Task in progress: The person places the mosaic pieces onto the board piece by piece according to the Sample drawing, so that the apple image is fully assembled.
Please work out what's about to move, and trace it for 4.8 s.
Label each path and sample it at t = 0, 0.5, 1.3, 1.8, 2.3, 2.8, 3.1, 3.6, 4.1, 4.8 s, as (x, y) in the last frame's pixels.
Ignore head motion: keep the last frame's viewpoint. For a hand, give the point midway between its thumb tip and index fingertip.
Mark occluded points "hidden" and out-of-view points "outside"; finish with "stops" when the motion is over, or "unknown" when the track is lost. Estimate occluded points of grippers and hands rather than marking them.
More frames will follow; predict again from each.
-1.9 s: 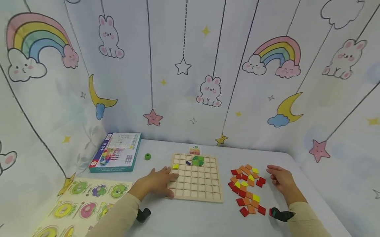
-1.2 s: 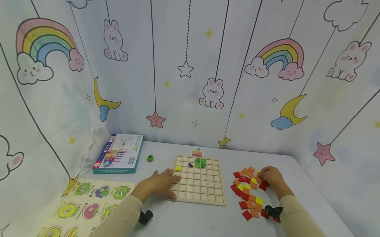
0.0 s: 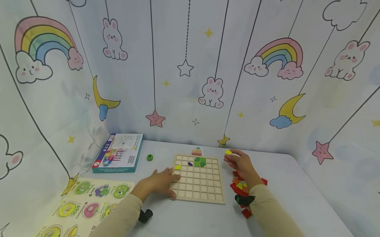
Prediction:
yellow square tile: (228, 153) (198, 158) (184, 168) stops
yellow square tile: (245, 184) (245, 184) (245, 184) (245, 184) (245, 184) (245, 184) (245, 184) (244, 186) (248, 181) (232, 161)
right hand: (231, 153) (200, 158) (186, 169) (205, 167) (248, 166) (251, 178) (249, 183) (246, 188) (249, 183) (234, 159)

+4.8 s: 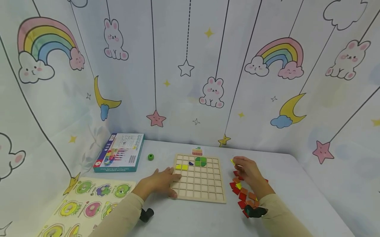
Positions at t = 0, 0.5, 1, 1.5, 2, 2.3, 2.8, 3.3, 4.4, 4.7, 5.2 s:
yellow square tile: (233, 161) (215, 157) (197, 164) (191, 168) stops
yellow square tile: (254, 179) (254, 179) (254, 179) (254, 179) (254, 179) (254, 179) (254, 179) (253, 178) (258, 171) (251, 161) (222, 156)
right hand: (235, 159) (218, 156) (199, 163) (194, 166) (193, 168) (198, 165) (254, 172) (257, 178) (261, 171) (254, 159) (225, 154)

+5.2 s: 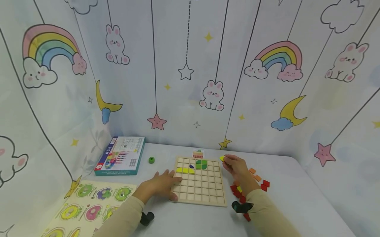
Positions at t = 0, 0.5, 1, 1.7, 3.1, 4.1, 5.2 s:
yellow square tile: (222, 158) (203, 167) (198, 172) stops
yellow square tile: (261, 202) (261, 202) (261, 202) (261, 202) (260, 203) (246, 168) (205, 172)
right hand: (226, 157) (206, 166) (201, 170) (215, 171) (262, 203) (249, 166) (207, 172)

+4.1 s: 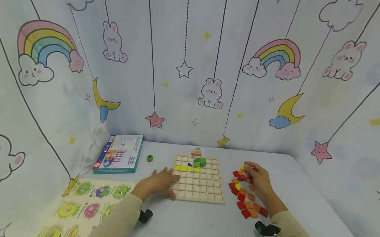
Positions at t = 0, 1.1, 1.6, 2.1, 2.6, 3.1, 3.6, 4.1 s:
yellow square tile: (243, 166) (203, 170) stops
yellow square tile: (238, 186) (238, 186) (238, 186) (238, 186) (238, 186) (238, 184) (241, 174) (229, 163)
right hand: (247, 164) (205, 170) (217, 163) (248, 174) (239, 184) (238, 186) (245, 170) (232, 162)

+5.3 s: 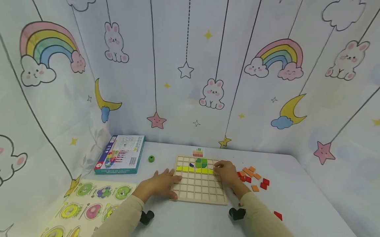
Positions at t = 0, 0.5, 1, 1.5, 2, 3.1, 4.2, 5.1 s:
orange square tile: (257, 176) (257, 176) (258, 177) (259, 175) (235, 167) (212, 177) stops
orange square tile: (252, 169) (252, 169) (252, 169) (252, 169) (252, 169) (252, 169) (252, 169) (243, 156)
right hand: (216, 168) (260, 167) (261, 175) (260, 175) (238, 167) (214, 178) (254, 169) (245, 155)

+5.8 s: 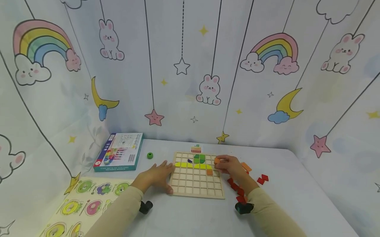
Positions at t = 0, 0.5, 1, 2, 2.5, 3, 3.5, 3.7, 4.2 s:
orange square tile: (217, 161) (203, 171) (203, 171) (203, 172) (203, 172) (203, 172) (203, 172) (203, 172) hidden
orange square tile: (248, 169) (248, 169) (248, 169) (248, 169) (248, 168) (252, 166) (237, 157) (217, 158) (196, 171)
right hand: (218, 161) (204, 173) (206, 174) (255, 163) (252, 170) (254, 164) (240, 157) (220, 158) (197, 172)

